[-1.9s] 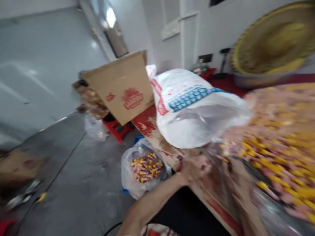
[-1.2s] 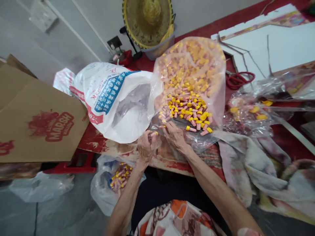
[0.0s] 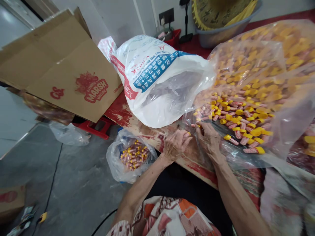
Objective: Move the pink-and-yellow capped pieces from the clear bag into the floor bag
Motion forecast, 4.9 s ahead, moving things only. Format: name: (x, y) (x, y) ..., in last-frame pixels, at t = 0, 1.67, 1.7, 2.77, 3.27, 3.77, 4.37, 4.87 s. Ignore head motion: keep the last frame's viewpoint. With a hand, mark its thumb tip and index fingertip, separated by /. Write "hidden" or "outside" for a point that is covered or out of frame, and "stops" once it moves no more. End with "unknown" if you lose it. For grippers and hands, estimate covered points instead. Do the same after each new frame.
pink piece with yellow cap: hidden hidden hidden (181, 130) (178, 132) (178, 132) (173, 134) (171, 131)
left hand: (189, 137)/(187, 135) (189, 142)/(186, 139) (189, 141)/(186, 138) (179, 136)/(180, 132) (158, 140)/(160, 138) (170, 133)/(172, 122) (174, 133)/(173, 133) (172, 131)/(172, 131)

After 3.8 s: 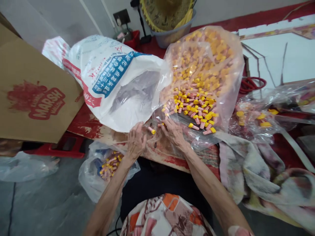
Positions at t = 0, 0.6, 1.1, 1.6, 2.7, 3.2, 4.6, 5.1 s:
pink piece with yellow cap: (152, 130) (146, 135) (145, 132) (123, 146) hidden hidden hidden hidden
left hand: (144, 134)/(143, 123) (147, 134)/(146, 134) (146, 132)/(145, 132) (123, 144)/(121, 145) (135, 115)/(135, 114) (159, 125)/(157, 126) (161, 128)/(162, 126) (157, 126)/(158, 125)
right hand: (162, 124)/(160, 125) (161, 123)/(160, 124) (161, 123)/(159, 123) (160, 126)/(159, 126) (159, 125)/(156, 125) (164, 123)/(158, 121) (176, 113)/(173, 109) (177, 111)/(175, 110)

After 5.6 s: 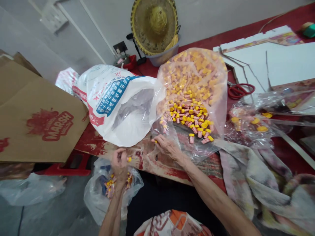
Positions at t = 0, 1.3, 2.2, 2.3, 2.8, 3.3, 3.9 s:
pink piece with yellow cap: (155, 142) (153, 139) (160, 139) (160, 139) (162, 144) (159, 152) hidden
left hand: (125, 153)/(125, 151) (144, 132)/(141, 132) (162, 139)/(162, 140) (161, 138)/(160, 138) (162, 145)/(162, 147) (158, 149)/(160, 151) (147, 139)/(149, 136)
right hand: (156, 142)/(154, 143) (152, 138)/(154, 141) (178, 127)/(173, 120) (178, 126)/(173, 119) (177, 124)/(173, 116) (176, 122)/(175, 116) (179, 120)/(179, 116)

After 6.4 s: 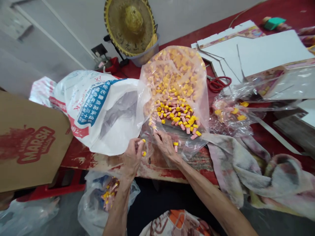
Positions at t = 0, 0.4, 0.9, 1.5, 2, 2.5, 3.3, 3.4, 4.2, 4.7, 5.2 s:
pink piece with yellow cap: (143, 153) (142, 155) (145, 154) (139, 158) (143, 154) (149, 150) (149, 154) (148, 154) (143, 152) hidden hidden
pink piece with yellow cap: (142, 142) (143, 145) (146, 144) (141, 146) (143, 145) (149, 142) (149, 144) (149, 145) hidden hidden hidden
left hand: (142, 142)/(140, 142) (143, 143)/(140, 143) (146, 145)/(146, 144) (142, 146)/(141, 144) (142, 143)/(141, 143) (148, 144)/(149, 141) (149, 143)/(149, 143) (147, 142)/(147, 140) (138, 146)/(135, 141) (143, 145)/(145, 142) (106, 176)/(109, 170)
right hand: (155, 133)/(153, 139) (154, 134)/(154, 140) (154, 134)/(154, 140) (154, 134)/(155, 140) (154, 135)/(155, 140) (154, 135)/(153, 140) (154, 135)/(154, 141) (154, 136)/(154, 141) (154, 137)/(156, 142) stops

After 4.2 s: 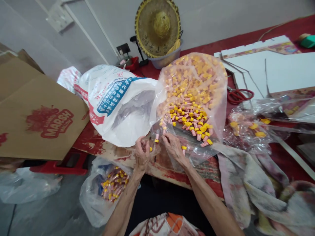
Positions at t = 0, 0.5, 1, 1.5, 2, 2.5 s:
pink piece with yellow cap: (157, 138) (157, 138) (157, 138) (159, 142) (147, 146) (150, 142)
left hand: (147, 142)/(145, 137) (152, 142)/(154, 140) (114, 163)/(116, 159) (149, 139)/(150, 134) (148, 145)/(147, 146) (149, 143)/(148, 145)
right hand: (164, 137)/(165, 142) (163, 137)/(162, 141) (162, 138)/(161, 133) (162, 146)/(156, 142) (167, 138)/(161, 134) (165, 135)/(160, 131)

